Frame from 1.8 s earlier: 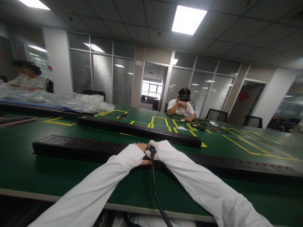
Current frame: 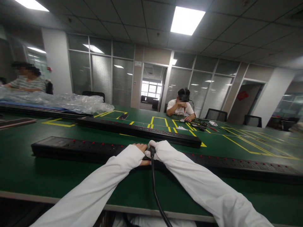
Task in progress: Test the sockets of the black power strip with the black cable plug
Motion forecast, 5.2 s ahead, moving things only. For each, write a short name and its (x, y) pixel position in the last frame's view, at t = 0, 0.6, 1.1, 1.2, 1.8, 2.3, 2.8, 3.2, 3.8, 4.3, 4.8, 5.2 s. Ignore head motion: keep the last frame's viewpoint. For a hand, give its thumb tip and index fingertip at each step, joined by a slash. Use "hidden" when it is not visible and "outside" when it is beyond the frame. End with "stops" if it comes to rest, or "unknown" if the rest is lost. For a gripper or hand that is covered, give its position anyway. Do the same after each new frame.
black cable plug: (152, 151) (152, 151) (152, 151) (152, 151) (152, 151) (153, 151) (153, 150) (159, 143) (167, 148) stops
right hand: (147, 153)/(150, 149) (147, 154)/(150, 149) (147, 152)/(150, 149) (147, 153)/(150, 149) (147, 153)/(150, 148) (147, 152)/(150, 147) (147, 153)/(150, 148) (152, 145)/(154, 145) (159, 148)/(163, 147) (158, 149)/(162, 148) stops

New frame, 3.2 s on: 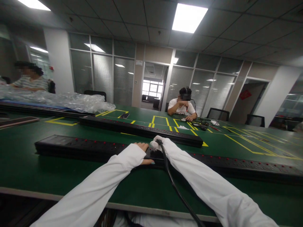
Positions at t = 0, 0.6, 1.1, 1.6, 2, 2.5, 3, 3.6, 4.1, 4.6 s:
black cable plug: (160, 143) (168, 147) (167, 148) (167, 149) (166, 148) (166, 149) (164, 148) (161, 149) (159, 149) (158, 150)
long black power strip with red lights: (161, 156) (160, 157) (160, 156) (161, 156) (161, 157) (161, 157) (158, 156) (157, 157) stops
right hand: (153, 144)/(155, 144) (161, 147)/(165, 146) (160, 148)/(164, 147) (159, 149)/(164, 148) (160, 150)/(162, 147) (159, 150)/(162, 147) (157, 149)/(160, 146) (155, 151)/(158, 146) stops

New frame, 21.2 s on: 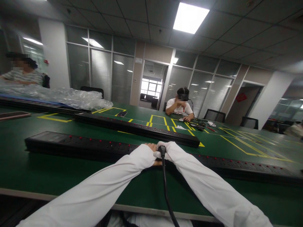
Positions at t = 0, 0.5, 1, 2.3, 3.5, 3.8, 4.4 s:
black cable plug: (162, 150) (158, 146) (153, 143) (160, 150) stops
long black power strip with red lights: (158, 158) hidden hidden (149, 155) stops
right hand: (158, 154)/(159, 150) (155, 149)/(156, 147) (148, 145)/(148, 144) (156, 153)/(153, 143) (153, 153)/(154, 147) stops

